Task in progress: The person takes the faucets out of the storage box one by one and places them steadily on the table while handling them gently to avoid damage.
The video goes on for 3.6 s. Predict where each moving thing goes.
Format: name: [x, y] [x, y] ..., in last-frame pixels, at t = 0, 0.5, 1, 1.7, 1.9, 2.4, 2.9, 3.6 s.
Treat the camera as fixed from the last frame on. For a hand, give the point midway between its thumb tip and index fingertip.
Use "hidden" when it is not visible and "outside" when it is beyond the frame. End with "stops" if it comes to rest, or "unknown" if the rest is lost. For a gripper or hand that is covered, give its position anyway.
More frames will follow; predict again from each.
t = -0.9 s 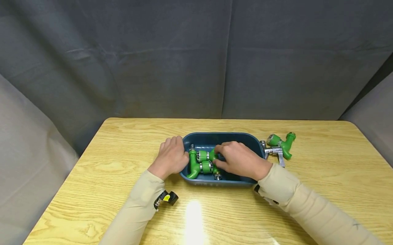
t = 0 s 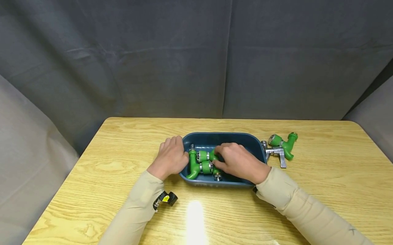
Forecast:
green plastic faucet: [212, 158] [212, 158] [213, 158] [217, 158] [218, 157] [221, 157] stops
right hand: [219, 158] [219, 159] [221, 163] [225, 164] [226, 163] [229, 160] [229, 161] [233, 163]

